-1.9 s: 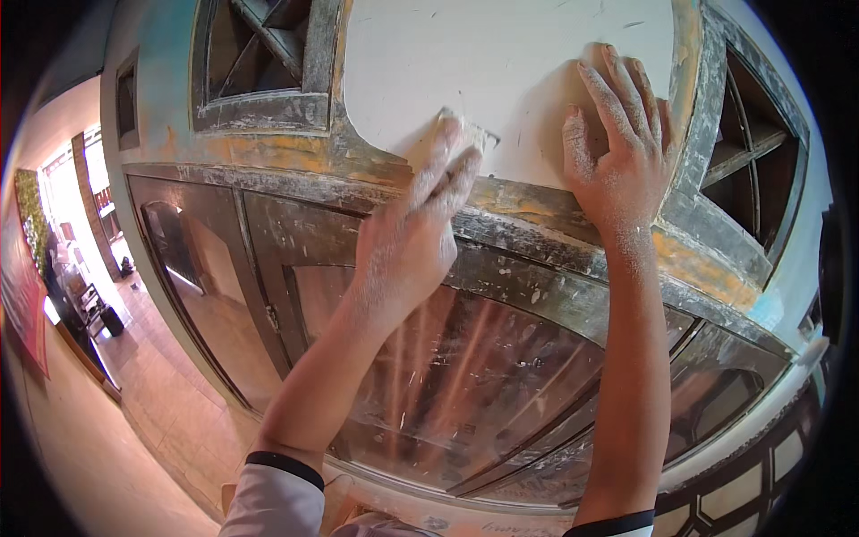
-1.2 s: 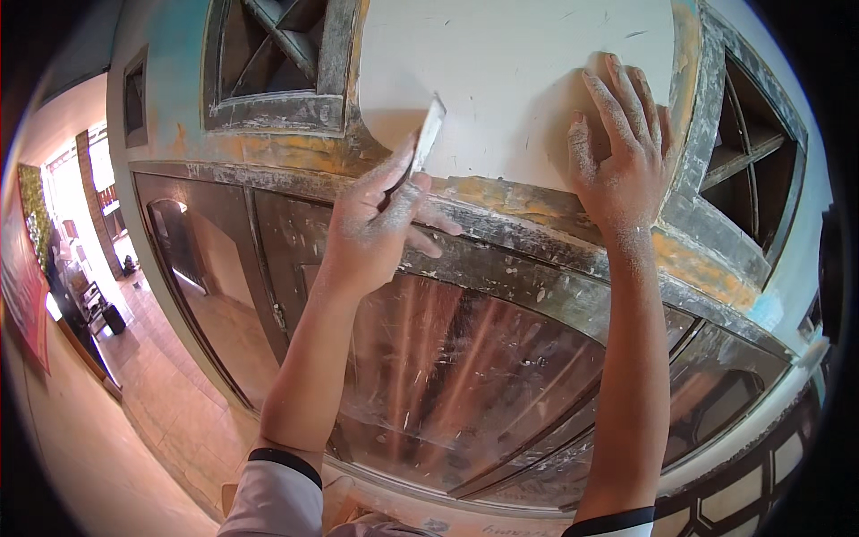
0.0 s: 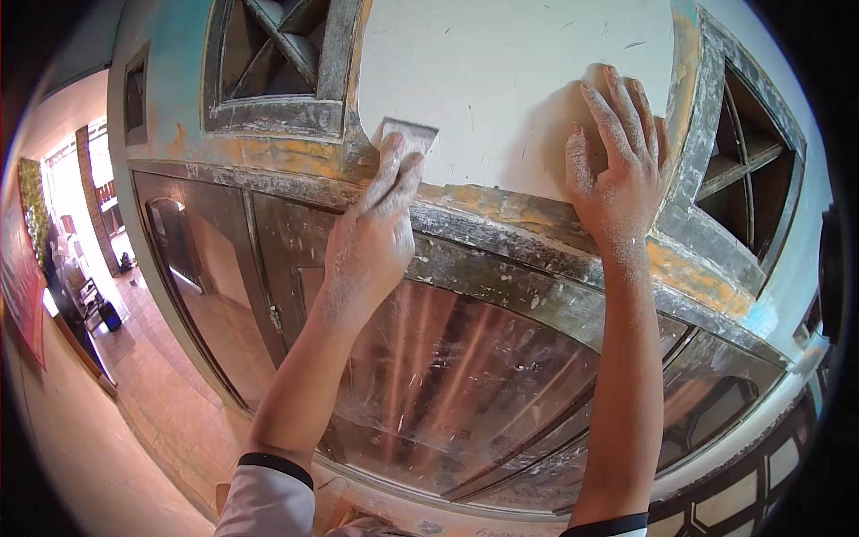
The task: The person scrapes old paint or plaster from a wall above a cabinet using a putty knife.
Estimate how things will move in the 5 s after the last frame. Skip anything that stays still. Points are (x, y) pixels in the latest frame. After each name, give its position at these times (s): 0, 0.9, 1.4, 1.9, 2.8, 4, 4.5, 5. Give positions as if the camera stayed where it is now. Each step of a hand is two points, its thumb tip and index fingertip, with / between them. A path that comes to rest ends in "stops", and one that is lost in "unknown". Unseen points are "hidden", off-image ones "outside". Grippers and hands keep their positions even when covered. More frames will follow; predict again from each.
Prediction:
metal putty knife: (403, 152) (410, 144) (395, 122) (397, 142) (381, 131) (380, 162) (394, 137) (395, 158)
left hand: (395, 204)/(415, 156) (391, 198)/(415, 151) (382, 180)/(405, 129) (380, 204)/(415, 154) (365, 177)/(377, 130) (371, 206)/(376, 156) (387, 192)/(389, 130) (392, 193)/(396, 141)
right hand: (582, 132)/(584, 84) (592, 139)/(588, 92) (600, 138)/(597, 91) (598, 134)/(596, 90) (607, 132)/(601, 92) stops

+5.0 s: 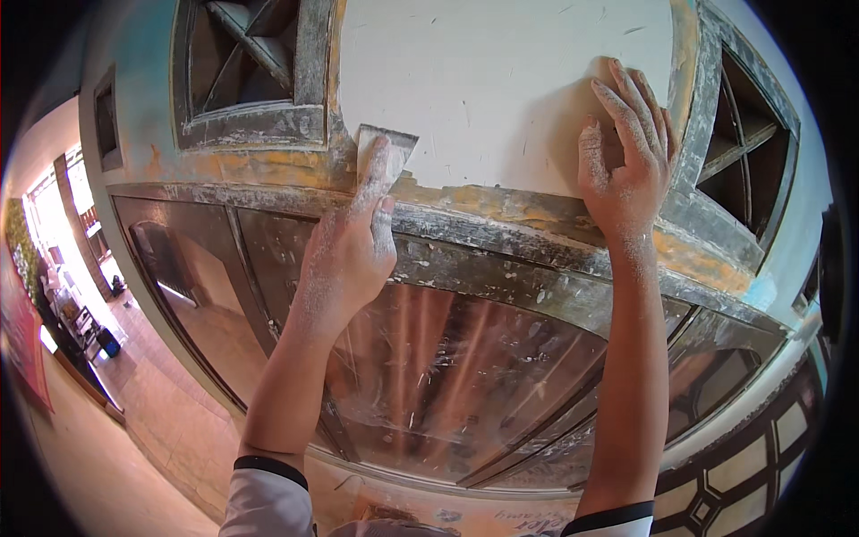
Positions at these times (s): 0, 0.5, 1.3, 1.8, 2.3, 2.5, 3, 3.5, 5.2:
metal putty knife: (381, 160) (386, 123) (405, 214) (405, 213) (405, 209) (404, 214) (404, 213) (406, 206) (432, 207)
left hand: (382, 197)/(380, 142) (383, 185)/(378, 113) (405, 262)/(404, 204) (402, 272)/(402, 207) (403, 259)/(402, 199) (401, 275)/(402, 219) (404, 261)/(401, 204) (402, 256)/(403, 203) (433, 257)/(428, 194)

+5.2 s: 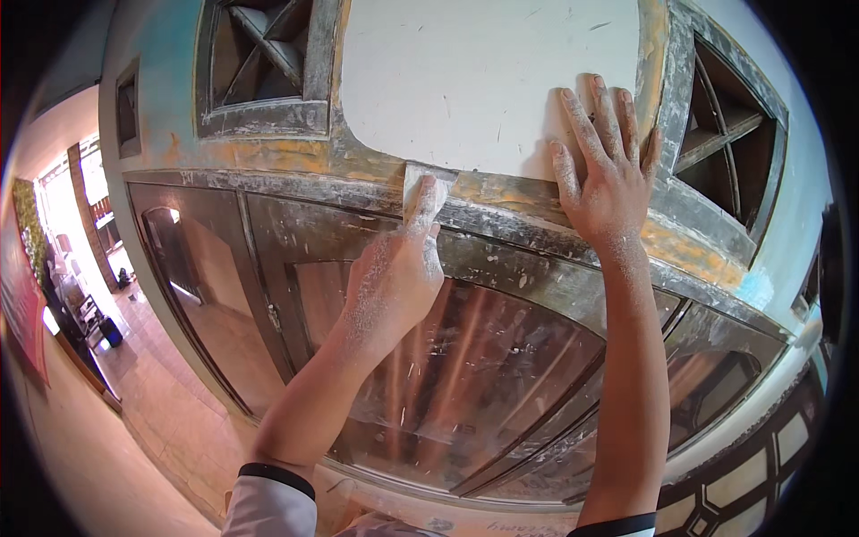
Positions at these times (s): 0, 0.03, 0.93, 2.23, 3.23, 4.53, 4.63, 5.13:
metal putty knife: (424, 196) (425, 196) (399, 191) (363, 181) (355, 155) (338, 132) (332, 131) (332, 119)
left hand: (424, 241)/(422, 185) (424, 242)/(422, 186) (397, 237)/(394, 180) (357, 216)/(369, 167) (334, 192)/(357, 147) (311, 161)/(343, 129) (310, 157)/(344, 124) (307, 147)/(332, 123)

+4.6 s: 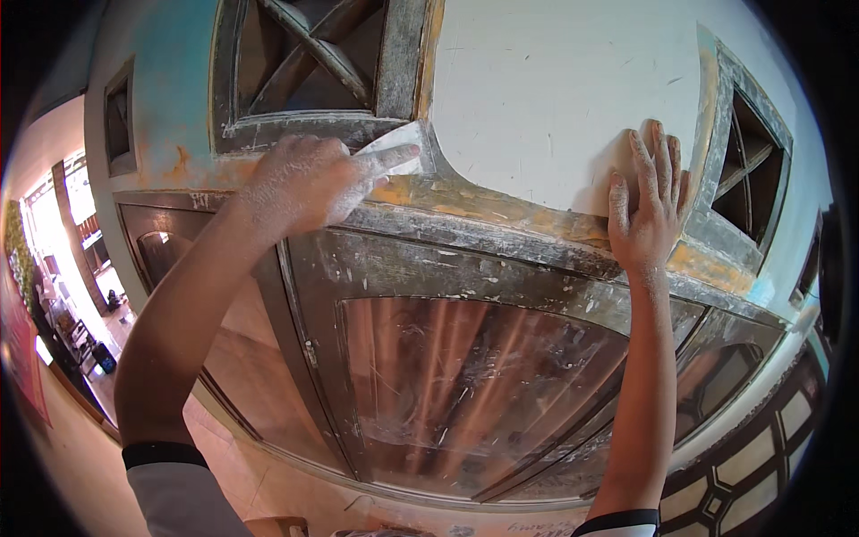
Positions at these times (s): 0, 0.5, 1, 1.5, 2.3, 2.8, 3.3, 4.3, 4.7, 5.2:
metal putty knife: (393, 152) (391, 138) (391, 137) (395, 142) (397, 149) (390, 129) (390, 112) (388, 121) (395, 133) (555, 145)
left hand: (367, 181)/(406, 145) (364, 170)/(388, 143) (365, 166)/(373, 145) (360, 177)/(375, 154) (366, 182)/(370, 165) (361, 157)/(371, 140) (343, 140)/(353, 128) (355, 148)/(388, 127) (364, 163)/(381, 144) (537, 188)/(537, 156)
right hand: (619, 173)/(629, 130) (620, 176)/(631, 132) (620, 177)/(630, 133) (620, 179)/(631, 136) (620, 177)/(632, 137) (621, 177)/(631, 135) (621, 180)/(632, 139) (618, 180)/(631, 141) (624, 180)/(634, 142) (619, 198)/(628, 168)

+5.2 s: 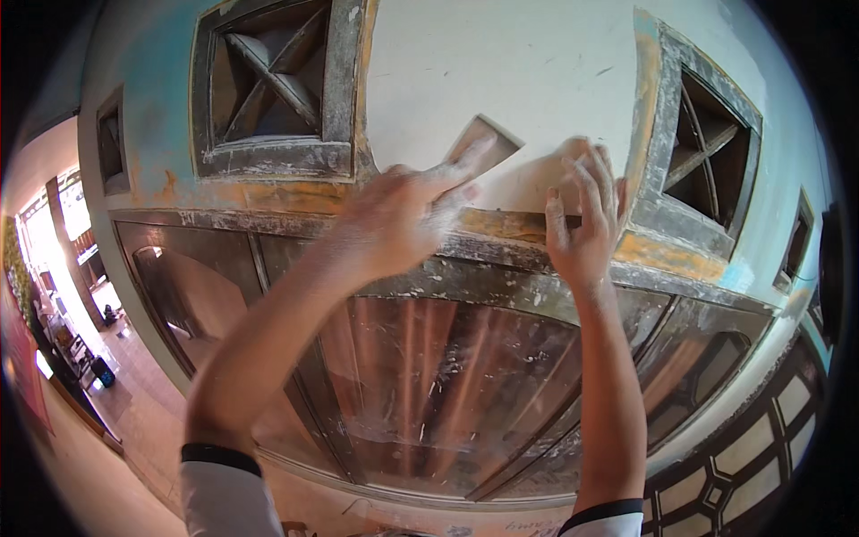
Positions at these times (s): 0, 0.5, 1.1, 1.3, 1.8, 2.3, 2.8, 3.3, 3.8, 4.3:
metal putty knife: (476, 150) (630, 227) (612, 195) (606, 174) (600, 145) (600, 170) (615, 102) (620, 78) (637, 43) (637, 26)
left hand: (459, 192)/(463, 162) (631, 259)/(627, 206) (491, 142)/(496, 100) (488, 141)/(494, 98) (488, 143)/(496, 99) (470, 140)/(480, 97) (457, 143)/(460, 91) (462, 97)/(467, 53) (467, 65)/(472, 23) (464, 66)/(468, 25)
right hand: (554, 193)/(561, 163) (606, 288)/(620, 252) (616, 246)/(615, 204) (607, 223)/(606, 183) (601, 201)/(601, 153) (590, 221)/(598, 176) (612, 155)/(611, 114) (616, 120)/(615, 85) (639, 82)/(634, 52) (637, 55)/(633, 28)

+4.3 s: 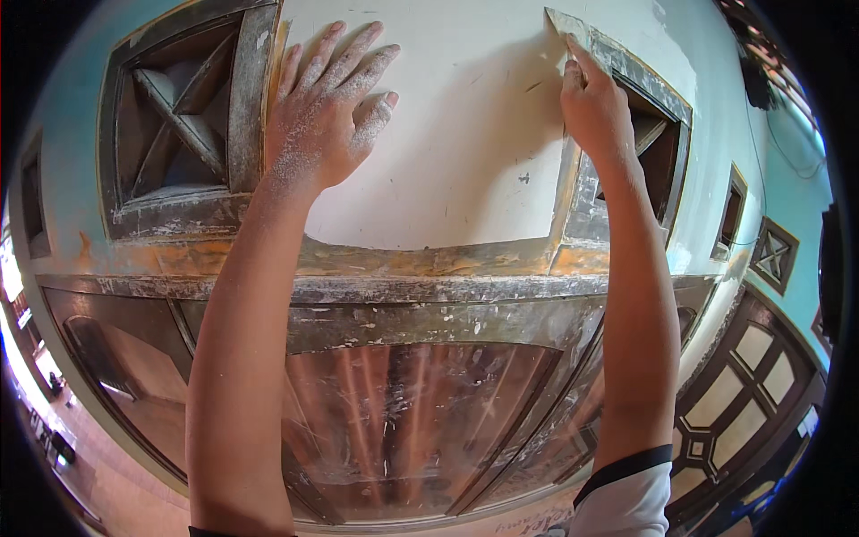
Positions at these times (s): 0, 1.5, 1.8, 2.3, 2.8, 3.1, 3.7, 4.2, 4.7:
metal putty knife: (569, 36) (564, 32) (555, 71) (559, 64) (560, 73) (557, 132) (541, 153) (538, 206) (535, 265)
right hand: (568, 67)/(564, 39) (563, 69)/(563, 40) (551, 112)/(553, 77) (553, 106)/(555, 70) (553, 118)/(556, 84) (548, 181)/(550, 141) (528, 207)/(536, 166) (524, 255)/(532, 220) (530, 301)/(533, 262)

